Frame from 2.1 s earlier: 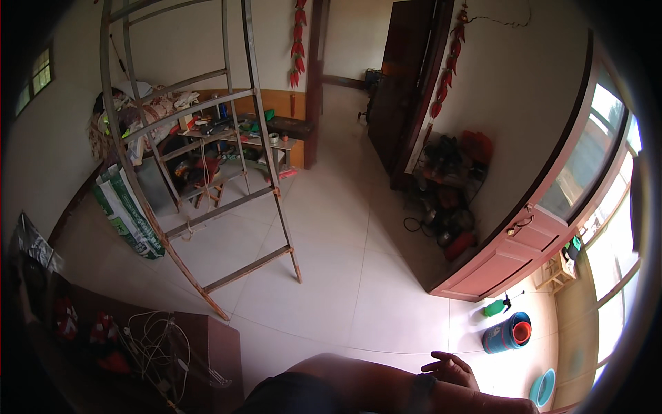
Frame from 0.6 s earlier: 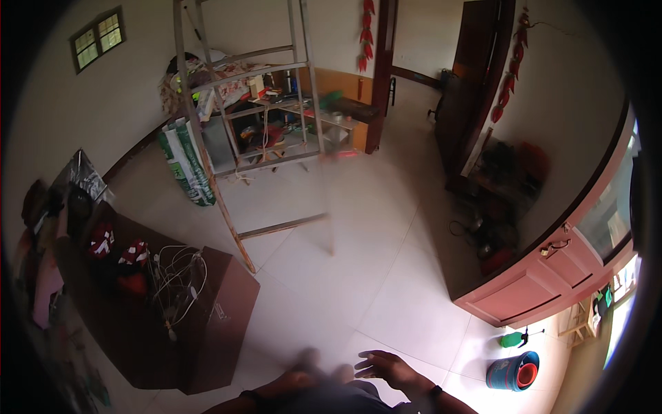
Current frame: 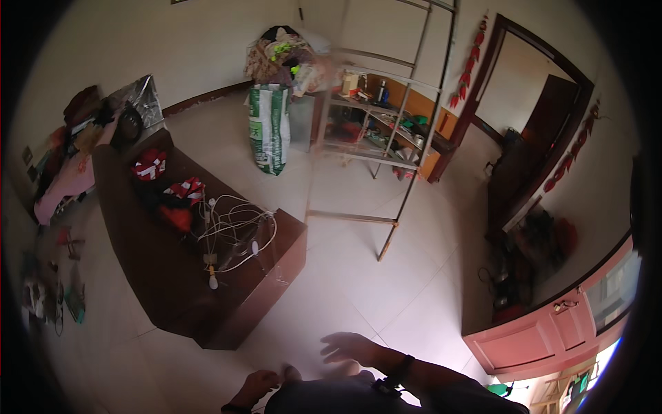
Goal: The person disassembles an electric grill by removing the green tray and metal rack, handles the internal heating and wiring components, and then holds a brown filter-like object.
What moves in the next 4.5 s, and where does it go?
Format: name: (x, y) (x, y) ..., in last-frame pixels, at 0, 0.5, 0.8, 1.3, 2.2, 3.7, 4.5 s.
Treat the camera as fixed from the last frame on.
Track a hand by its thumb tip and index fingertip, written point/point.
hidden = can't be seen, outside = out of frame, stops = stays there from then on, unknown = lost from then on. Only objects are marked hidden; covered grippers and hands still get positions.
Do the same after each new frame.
left hand: (278, 376)/(276, 375) (232, 392)/(236, 393) (225, 403)/(230, 403) (174, 406)/(178, 407) (95, 348)/(100, 352) (53, 258)/(56, 262) (44, 243)/(47, 247)
right hand: (336, 343)/(324, 340) (250, 327)/(245, 330) (211, 343)/(213, 348) (150, 354)/(155, 361) (85, 273)/(91, 281) (54, 207)/(57, 213) (45, 204)/(47, 209)

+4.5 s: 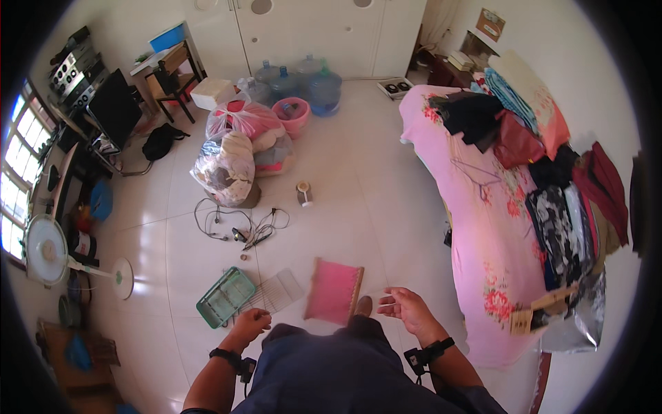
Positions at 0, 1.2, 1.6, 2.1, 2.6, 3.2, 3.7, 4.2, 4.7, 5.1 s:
clear bottle of brown tea with strainer top: (304, 193) (304, 193) (304, 193) (309, 192) (306, 177) (298, 157) (301, 174) (310, 201) (307, 199) (303, 192)
left hand: (269, 315)/(268, 314) (260, 236)/(261, 239) (251, 237)/(251, 240) (259, 224)/(258, 226) (269, 206)/(266, 204) (306, 188)/(281, 169) (314, 192)/(295, 176) (305, 206)/(286, 188) (303, 207)/(281, 191) (299, 202)/(280, 186)
right hand: (395, 288)/(385, 290) (317, 184)/(321, 180) (311, 195)/(313, 180) (311, 197)/(309, 185) (309, 181)/(304, 171) (301, 150)/(293, 133) (308, 179)/(293, 152) (322, 199)/(302, 179) (324, 202)/(313, 190) (321, 192)/(310, 185)

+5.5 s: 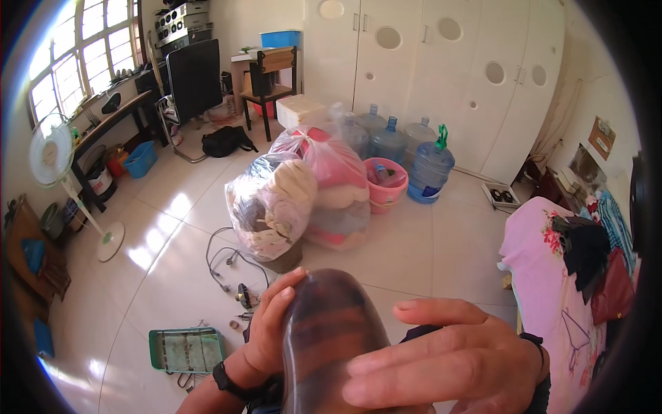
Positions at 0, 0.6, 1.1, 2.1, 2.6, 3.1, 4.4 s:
clear bottle of brown tea with strainer top: (333, 347) (325, 331) (327, 321) (329, 318) (328, 327) (327, 339) (325, 334)
left hand: (325, 327)/(292, 284) (313, 303)/(279, 259) (309, 288)/(275, 245) (291, 270)/(269, 237) (312, 302)/(284, 251) (315, 311)/(291, 272) (312, 301)/(281, 258)
right hand: outside/(367, 385) outside outside outside (383, 404)/(393, 384) outside outside

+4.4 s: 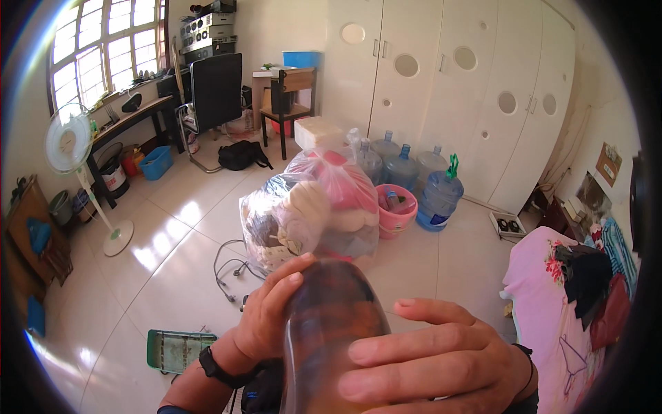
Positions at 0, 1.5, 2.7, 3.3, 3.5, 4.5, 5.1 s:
clear bottle of brown tea with strainer top: (334, 338) (329, 341) (321, 349) (319, 345) (320, 345) (322, 339) (325, 344)
left hand: (320, 314)/(298, 271) (321, 312)/(302, 262) (313, 320)/(289, 268) (309, 317)/(285, 269) (306, 311)/(284, 266) (303, 299)/(281, 254) (306, 303)/(287, 260)
right hand: (385, 411)/(370, 409) (379, 413)/(370, 402) outside/(341, 412) outside outside outside outside

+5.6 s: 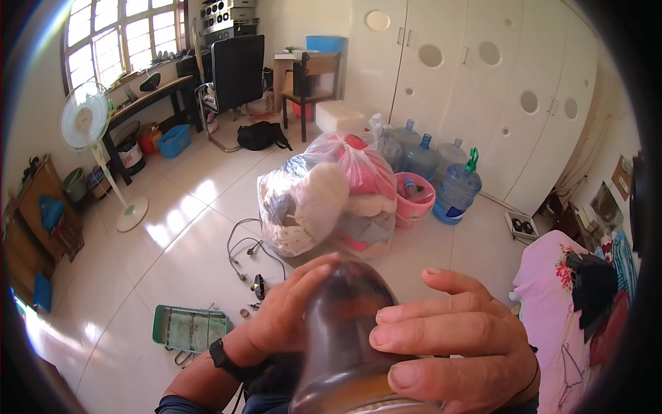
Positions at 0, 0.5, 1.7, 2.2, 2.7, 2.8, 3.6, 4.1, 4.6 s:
clear bottle of brown tea with strainer top: (349, 338) (349, 339) (363, 334) (351, 323) (356, 322) (350, 321) (350, 318) (351, 349) (353, 355)
left hand: (327, 300)/(332, 263) (337, 312)/(331, 267) (333, 297)/(336, 254) (329, 290)/(325, 241) (328, 283)/(324, 232) (325, 282)/(321, 231) (327, 278)/(320, 227) (335, 324)/(335, 279) (338, 337)/(338, 289)
right hand: (386, 407)/(390, 367) (389, 402)/(388, 378) outside (395, 398)/outside outside outside outside (376, 401)/(385, 363) (369, 406)/(383, 365)

